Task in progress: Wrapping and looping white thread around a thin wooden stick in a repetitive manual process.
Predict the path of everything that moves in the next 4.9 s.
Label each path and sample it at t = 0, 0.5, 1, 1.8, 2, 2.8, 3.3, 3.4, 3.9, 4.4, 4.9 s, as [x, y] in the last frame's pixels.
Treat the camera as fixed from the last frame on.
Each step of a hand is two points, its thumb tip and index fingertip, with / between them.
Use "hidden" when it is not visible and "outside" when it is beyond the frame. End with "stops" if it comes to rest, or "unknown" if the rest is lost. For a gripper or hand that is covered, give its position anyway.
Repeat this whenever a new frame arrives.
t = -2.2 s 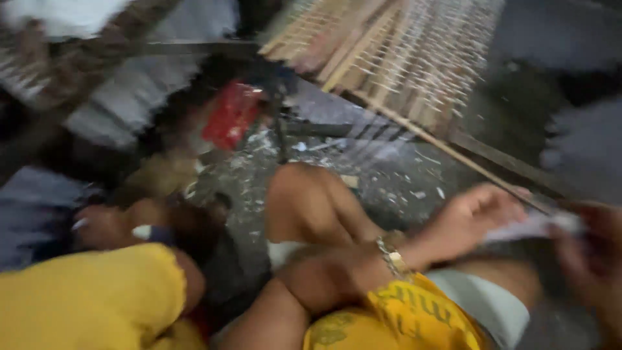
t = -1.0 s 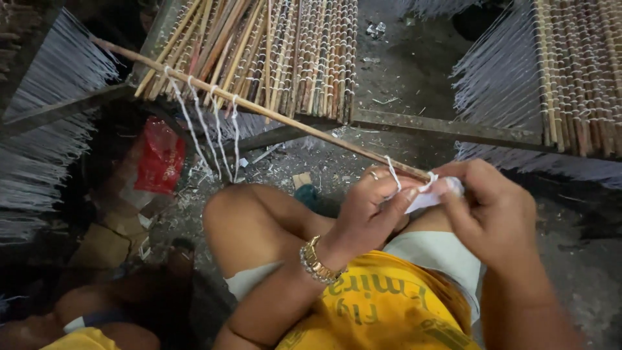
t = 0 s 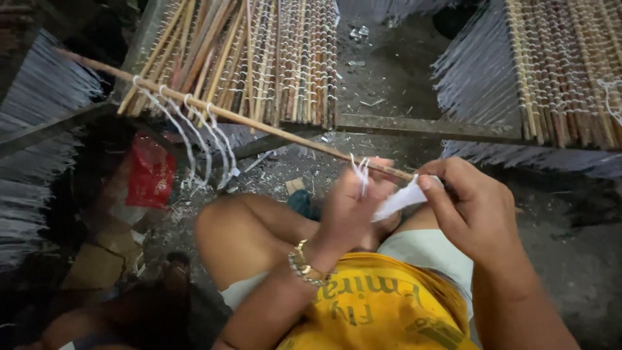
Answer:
light wooden stick with white thread loops: [241, 120] [238, 123] [231, 116] [264, 144] [263, 140] [297, 129] [301, 127] [302, 127] [306, 125] [212, 104] [209, 114]
bundle of white threads: [404, 197] [412, 192] [411, 194] [406, 199] [405, 198] [405, 189] [414, 185] [416, 184] [427, 179] [413, 196] [407, 195]
left hand: [384, 187]/[390, 182] [400, 191]/[400, 196] [401, 198]/[398, 195] [365, 192]/[363, 181] [344, 175]/[342, 172] [251, 142]/[262, 148] [272, 165]/[287, 186] [271, 176]/[288, 190] [405, 158]/[422, 146] [403, 195]/[407, 189] [396, 189]/[370, 209]
right hand: [427, 178]/[422, 184] [419, 184]/[418, 179] [425, 182]/[423, 177] [427, 183]/[430, 173] [430, 182]/[432, 173] [440, 175]/[441, 170] unknown

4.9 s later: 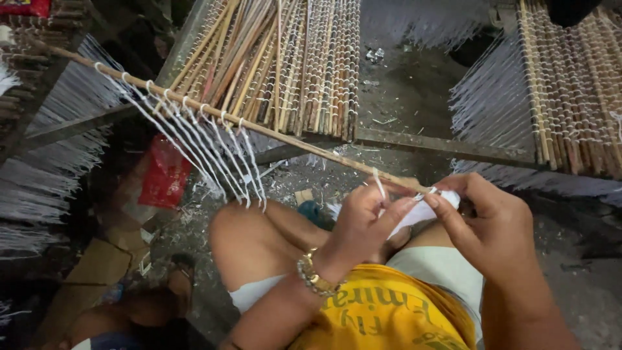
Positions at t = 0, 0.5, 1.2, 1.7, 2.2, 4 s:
light wooden stick with white thread loops: [236, 121] [224, 120] [247, 118] [258, 136] [248, 133] [324, 128]
bundle of white threads: [420, 210] [413, 207] [421, 203] [414, 208] [415, 213] [462, 198]
left hand: [409, 203]/[382, 221] [369, 185]/[379, 187] [405, 201]/[413, 196] [346, 177]/[350, 185] [356, 181]/[362, 188] [422, 196]/[427, 185]
right hand: [433, 197]/[441, 196] [447, 192]/[441, 193] [440, 196]/[442, 187] [443, 197]/[445, 193] [443, 196]/[445, 193] [504, 173]/[493, 166]

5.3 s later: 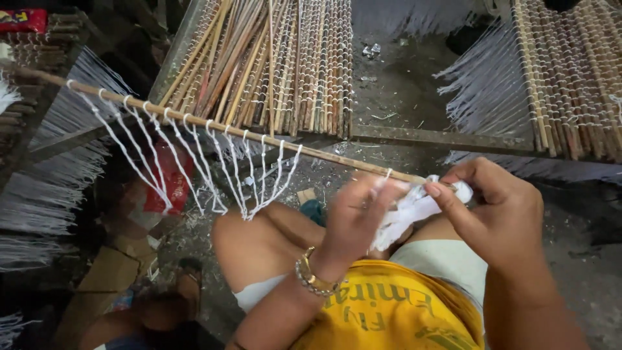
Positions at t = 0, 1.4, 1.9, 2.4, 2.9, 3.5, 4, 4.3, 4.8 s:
light wooden stick with white thread loops: [225, 128] [251, 116] [250, 122] [227, 106] [253, 114] [302, 68] [263, 111] [258, 120] [199, 145]
bundle of white threads: [416, 206] [415, 203] [420, 205] [423, 197] [423, 189] [437, 186] [420, 194] [422, 187] [416, 207]
left hand: [386, 188]/[403, 189] [374, 184]/[382, 178] [378, 180]/[377, 180] [365, 168]/[361, 178] [320, 151]/[330, 167] [337, 214]/[342, 219] [354, 205]/[359, 205] [385, 200]/[393, 200] [418, 200]/[419, 194]
right hand: [432, 185]/[447, 190] [463, 183]/[448, 174] [463, 184]/[448, 181] [444, 179]/[442, 176] [447, 172]/[450, 168] [488, 130]/[495, 126] [462, 166]/[457, 158] [449, 170]/[446, 161] [442, 186]/[433, 173]

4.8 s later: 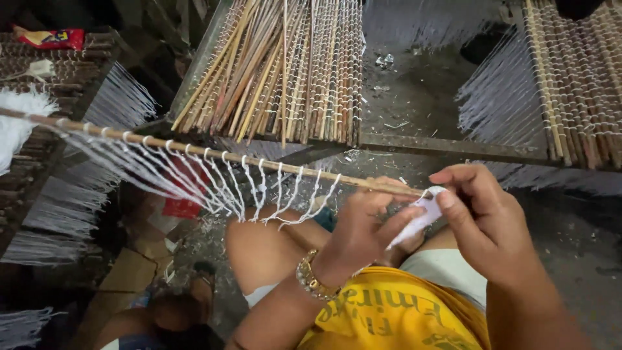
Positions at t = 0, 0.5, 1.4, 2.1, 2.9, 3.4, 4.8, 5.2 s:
light wooden stick with white thread loops: [214, 154] [222, 132] [225, 129] [228, 158] [261, 161] [245, 136] hidden hidden
bundle of white threads: [420, 216] [427, 208] [425, 206] [421, 209] [451, 265] stops
left hand: [420, 208]/[423, 203] [414, 215]/[406, 205] [423, 217]/[399, 221] [392, 194]/[404, 185] [383, 201]/[392, 202] [413, 209]/[413, 208] [350, 213]/[359, 222] [353, 216]/[360, 223]
right hand: [445, 195]/[437, 182] [450, 190]/[438, 187] [450, 189]/[433, 186] [448, 203]/[437, 192] [499, 203]/[488, 185] [451, 202]/[432, 180] unknown

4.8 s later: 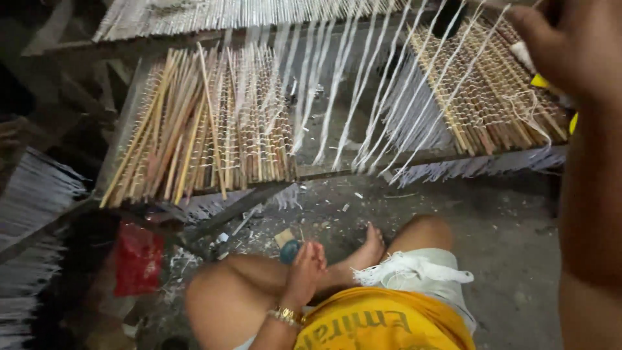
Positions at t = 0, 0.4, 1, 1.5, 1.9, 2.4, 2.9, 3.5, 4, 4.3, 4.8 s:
light wooden stick with white thread loops: hidden hidden [429, 77] [428, 79] [426, 89] [432, 90] stops
bundle of white threads: [413, 269] [413, 269] [413, 269] [413, 269] [413, 269] [413, 269] [413, 269] [413, 269] [456, 275] [404, 265] [401, 236]
dark brown wooden stick: [236, 112] [236, 112] [236, 112] [236, 112] [236, 112] [236, 111] [236, 110] [339, 112] [499, 94] [487, 101] [386, 80]
left hand: [308, 244]/[318, 250] [312, 245]/[321, 251] [314, 248]/[321, 253] [312, 248]/[319, 254] [311, 249]/[318, 254] [321, 250]/[328, 253] [322, 248]/[327, 253] [314, 237]/[322, 238] [464, 299]/[453, 276] [463, 296]/[455, 282] [418, 239]/[409, 238]

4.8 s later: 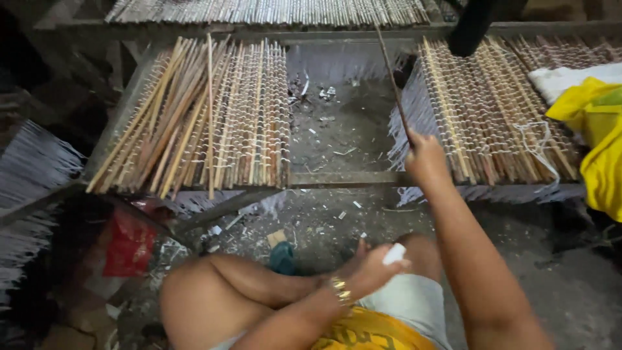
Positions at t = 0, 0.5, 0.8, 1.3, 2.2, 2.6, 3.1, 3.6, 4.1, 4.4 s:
bundle of white threads: [391, 256] [296, 262] [247, 245] [231, 255] [278, 239] [363, 268] [340, 264] [341, 261] [348, 252] [342, 255]
dark brown wooden stick: [397, 92] [409, 124] [374, 187] [370, 233] [340, 232] [326, 244] [323, 235] [309, 231] [317, 228] [323, 225]
left hand: [408, 261]/[400, 257] [287, 243]/[303, 231] [227, 236]/[238, 219] [197, 240]/[208, 232] [259, 241]/[268, 228] [230, 266]/[231, 231] [303, 251]/[309, 234] [322, 255]/[336, 249] [321, 257]/[332, 251] [307, 246]/[320, 243]
right hand: [412, 154]/[409, 129] [403, 141]/[400, 118] [443, 214]/[430, 199] unknown

